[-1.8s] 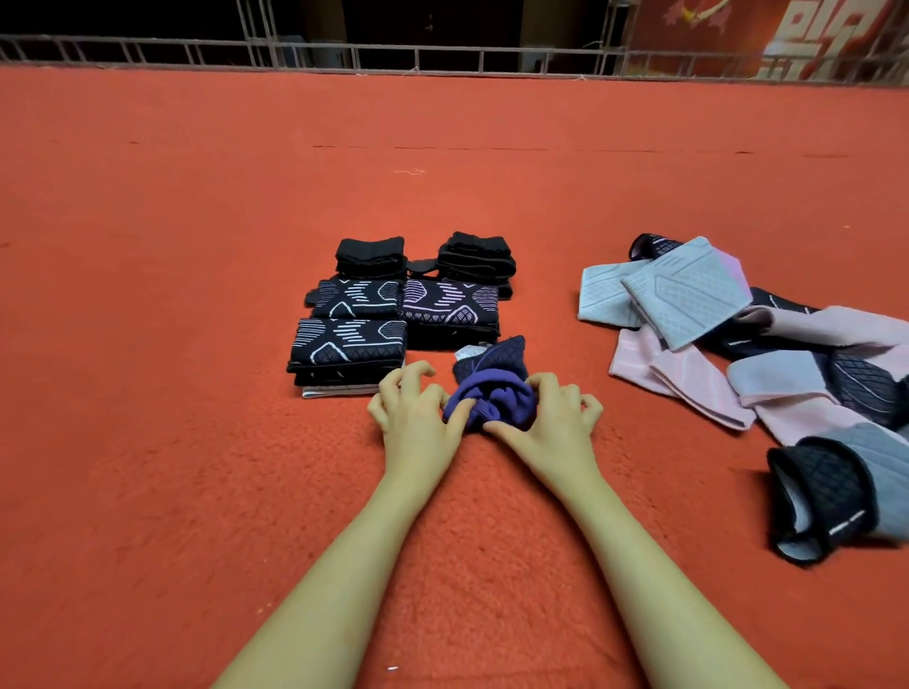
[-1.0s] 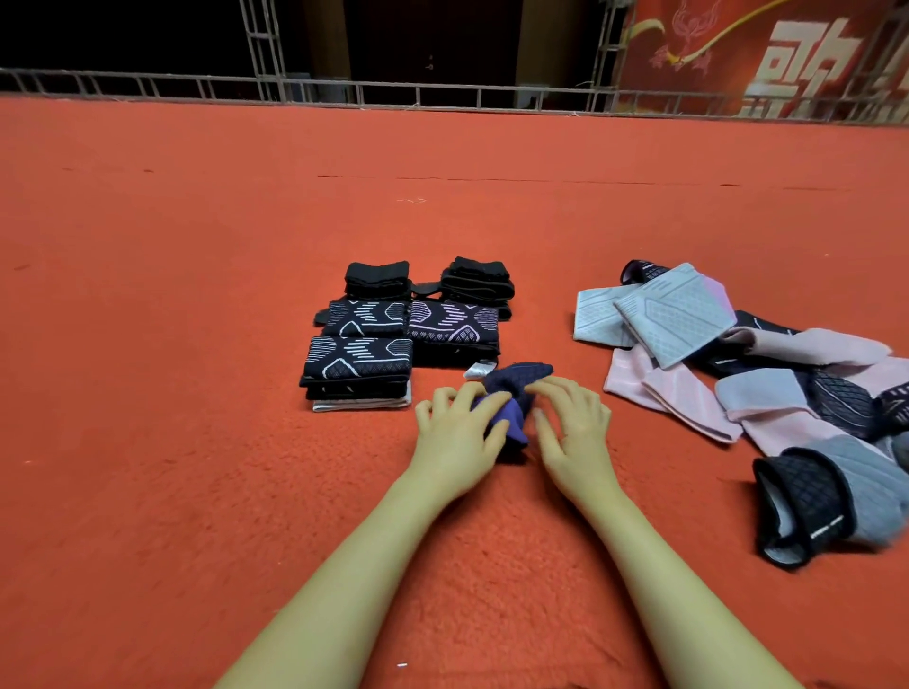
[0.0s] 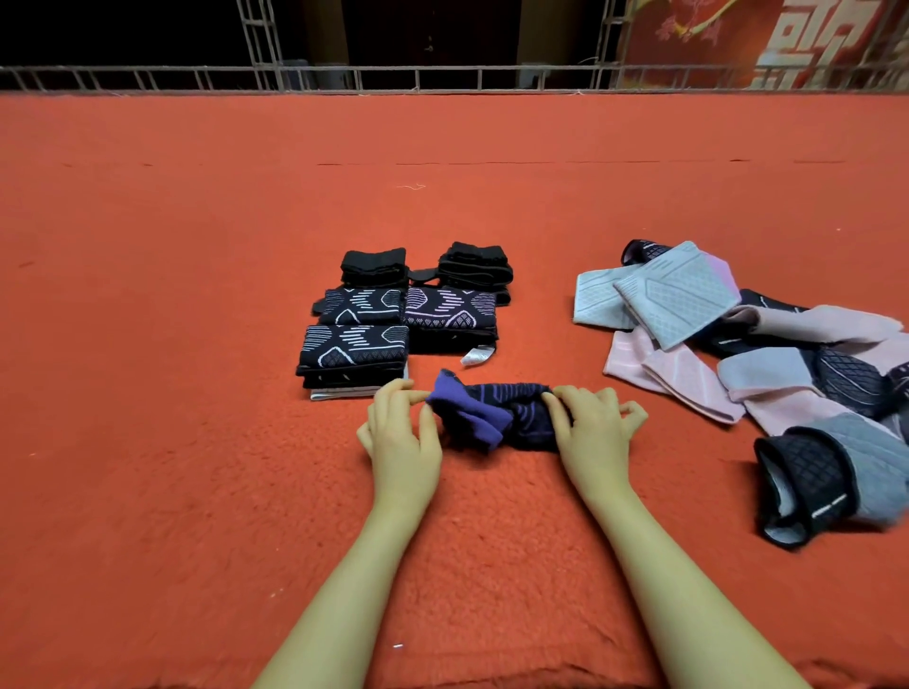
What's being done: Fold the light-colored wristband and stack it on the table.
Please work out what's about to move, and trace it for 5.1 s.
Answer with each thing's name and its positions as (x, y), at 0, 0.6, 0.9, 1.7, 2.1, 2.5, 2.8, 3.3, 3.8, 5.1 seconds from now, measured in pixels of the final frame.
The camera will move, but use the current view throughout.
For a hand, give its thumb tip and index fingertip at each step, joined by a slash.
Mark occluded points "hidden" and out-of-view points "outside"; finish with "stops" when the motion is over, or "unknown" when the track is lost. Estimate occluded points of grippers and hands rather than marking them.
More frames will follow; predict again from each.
navy and purple patterned sleeve: (497, 415) (497, 396) (499, 403) (500, 415) (513, 433) (503, 435) (503, 420) (508, 460) (503, 455) (504, 437)
left hand: (426, 409)/(429, 396) (462, 406)/(474, 378) (477, 407)/(465, 396) (442, 407)/(424, 405) (478, 418)/(463, 400) (452, 372)/(431, 382) (418, 361)/(401, 371) (434, 388)/(416, 416) (421, 428)/(412, 433) (430, 338)/(429, 366)
right hand: (551, 393)/(552, 400) (512, 419)/(513, 392) (527, 400)/(530, 405) (519, 412)/(511, 398) (500, 424)/(519, 434) (497, 424)/(503, 409) (532, 403)/(531, 397) (519, 397)/(531, 426) (448, 401)/(441, 391) (508, 333)/(497, 325)

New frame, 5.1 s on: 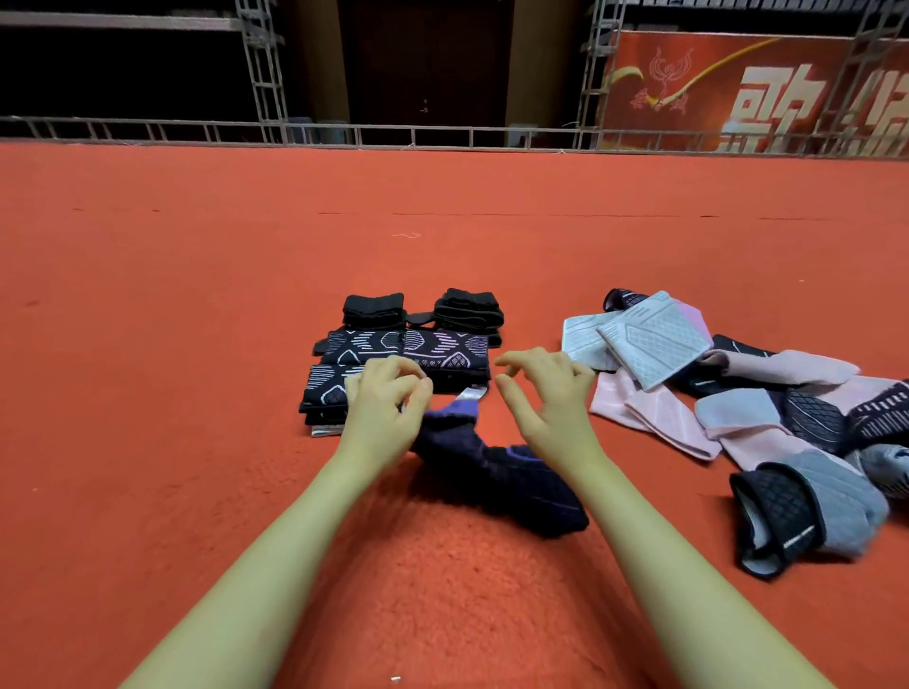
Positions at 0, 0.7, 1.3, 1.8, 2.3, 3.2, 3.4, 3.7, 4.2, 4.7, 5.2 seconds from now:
navy and purple patterned sleeve: (497, 472) (473, 491) (472, 481) (477, 489) (476, 487) (474, 485) (469, 481) (455, 488) (477, 486) (469, 478) (467, 486)
left hand: (430, 379)/(428, 405) (397, 438)/(383, 449) (396, 440)/(384, 430) (429, 446)/(442, 434) (381, 424)/(371, 441) (385, 498)/(361, 520) (372, 474)/(368, 480) (353, 464)/(342, 486) (478, 481)/(471, 437) (497, 466)/(480, 421) (505, 476)/(491, 433)
right hand: (500, 374)/(490, 367) (484, 441)/(488, 452) (424, 442)/(425, 433) (450, 456)/(446, 456) (444, 460)/(437, 459) (415, 494)/(420, 490) (426, 455)/(433, 462) (433, 464)/(447, 488) (549, 462)/(575, 448) (544, 434)/(548, 433) (544, 465)/(558, 467)

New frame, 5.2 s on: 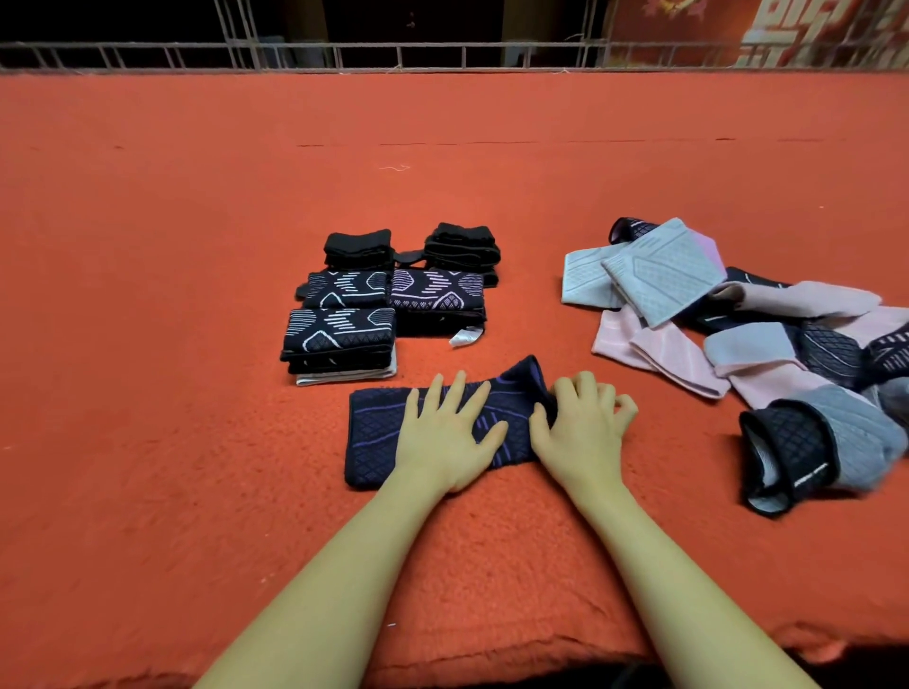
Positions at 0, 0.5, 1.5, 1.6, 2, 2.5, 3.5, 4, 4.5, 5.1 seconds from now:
navy and purple patterned sleeve: (462, 430) (444, 431) (421, 434) (423, 430) (473, 418) (468, 420) (469, 386) (459, 318) (461, 351) (456, 351)
left hand: (502, 420)/(486, 375) (430, 412)/(425, 381) (380, 421)/(368, 371) (394, 405)/(377, 355) (447, 396)/(463, 378) (457, 416)/(470, 378) (447, 401)/(446, 387) (433, 316)/(436, 311) (446, 387)/(430, 379) (462, 380)/(444, 347)
right hand: (543, 407)/(557, 409) (467, 397)/(481, 395) (425, 433)/(440, 393) (432, 430)/(445, 408) (509, 393)/(502, 389) (487, 413)/(507, 411) (482, 394)/(481, 375) (478, 314)/(473, 298) (473, 364)/(471, 334) (467, 365)/(475, 333)

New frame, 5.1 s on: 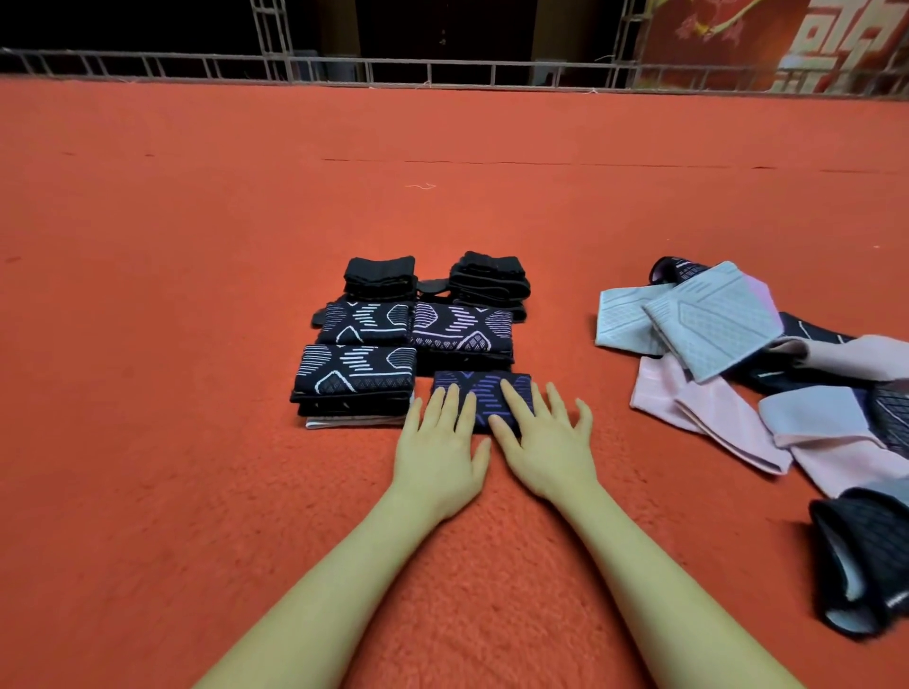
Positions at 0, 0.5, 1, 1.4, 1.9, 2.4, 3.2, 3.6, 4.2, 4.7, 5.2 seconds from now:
black patterned sleeve with grey lining: (872, 555) (872, 555) (872, 555) outside (838, 545) (578, 516) (524, 501) (523, 504) (517, 504) (524, 508) (526, 476)
left hand: (488, 438)/(468, 393) (470, 448)/(457, 425) (546, 491)/(536, 457) (766, 564)/(736, 537) (833, 512)/(816, 484) (552, 447)/(545, 446) (467, 471)/(456, 480) (460, 463)/(447, 450) (509, 501)/(502, 493) (506, 481)/(491, 491) (559, 516)/(534, 473)
right hand: (493, 416)/(502, 378) (492, 424)/(495, 386) (601, 480)/(597, 450) (859, 540)/(853, 498) (875, 509)/(904, 507) (635, 480)/(632, 486) (595, 458)/(591, 473) (584, 470)/(583, 441) (541, 537)/(540, 510) (585, 490)/(590, 496) (590, 470)/(600, 479)

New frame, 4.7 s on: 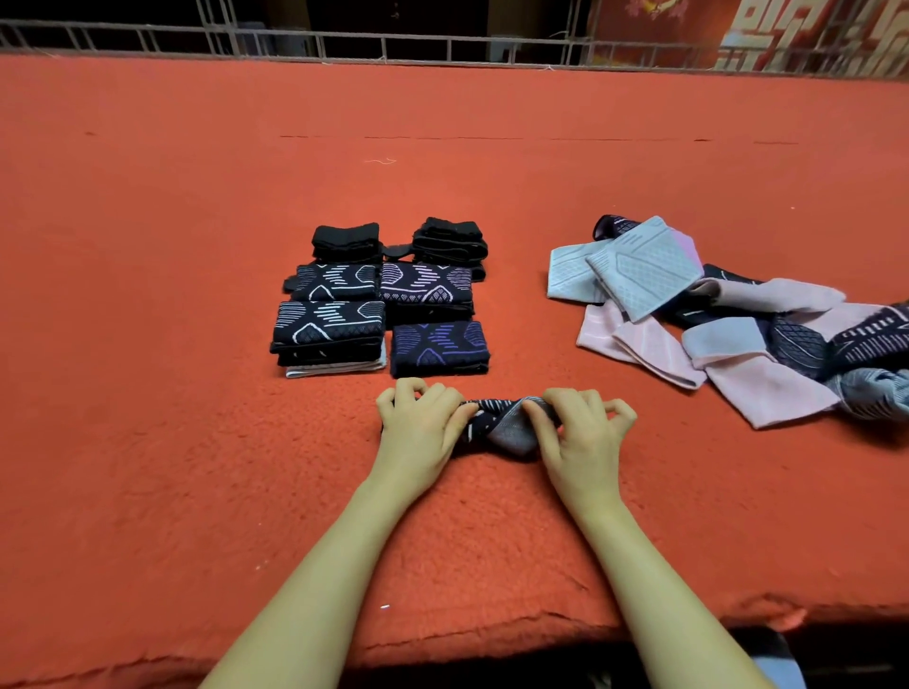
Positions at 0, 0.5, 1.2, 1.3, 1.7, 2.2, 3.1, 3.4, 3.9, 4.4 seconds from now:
black patterned sleeve with grey lining: (486, 428) (488, 404) (470, 413) (468, 415) (474, 417) (479, 402) (499, 413) (503, 426) (486, 424) (489, 438)
left hand: (468, 399)/(457, 414) (513, 425)/(493, 396) (478, 388)/(469, 401) (475, 387)/(463, 403) (475, 375)/(459, 402) (484, 364)/(461, 390) (495, 364)/(483, 394) (506, 400)/(500, 380) (481, 452)/(481, 418) (453, 439)/(442, 440)
right hand: (532, 399)/(538, 406) (538, 387)/(548, 397) (525, 412)/(523, 403) (523, 413)/(527, 411) (534, 401)/(533, 403) (528, 392)/(532, 373) (567, 395)/(571, 376) (521, 439)/(561, 407) (520, 447)/(539, 433) (585, 404)/(580, 421)

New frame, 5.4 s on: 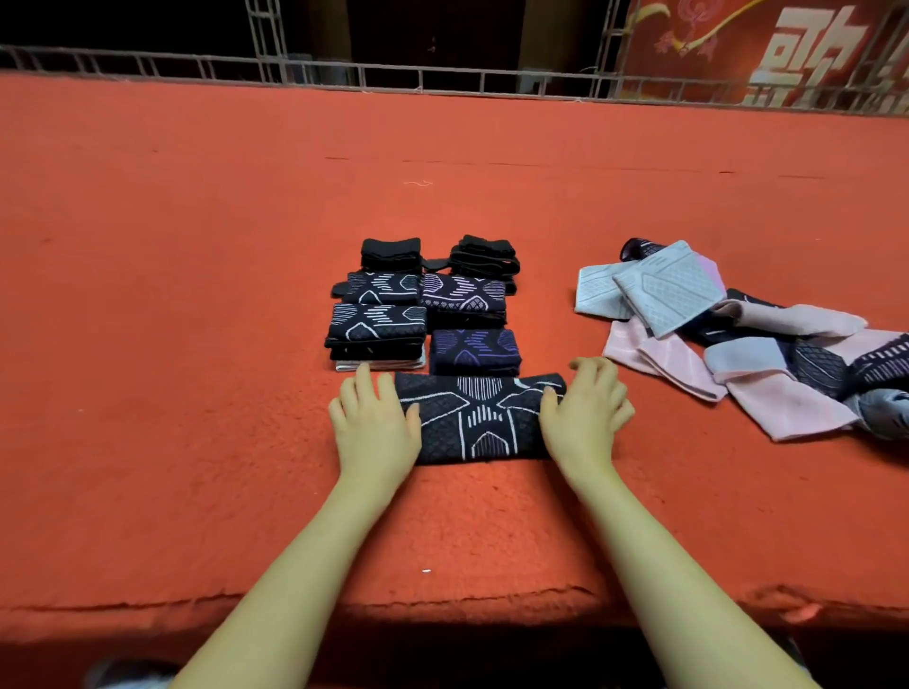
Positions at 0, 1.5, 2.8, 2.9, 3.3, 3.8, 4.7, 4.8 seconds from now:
black patterned sleeve with grey lining: (477, 418) (476, 416) (446, 417) (446, 418) (450, 419) (451, 418) (487, 412) (489, 414)
left hand: (410, 425)/(385, 405) (515, 431)/(509, 392) (418, 441)/(384, 438) (420, 434)/(399, 423) (419, 433)/(404, 383) (411, 443)/(399, 433) (475, 426)/(502, 371) (478, 424)/(507, 379)
right hand: (553, 391)/(571, 368) (553, 427)/(564, 403) (445, 435)/(453, 385) (449, 439)/(450, 388) (472, 412)/(465, 386) (464, 426)/(466, 408) (508, 420)/(514, 429) (510, 423)/(515, 434)

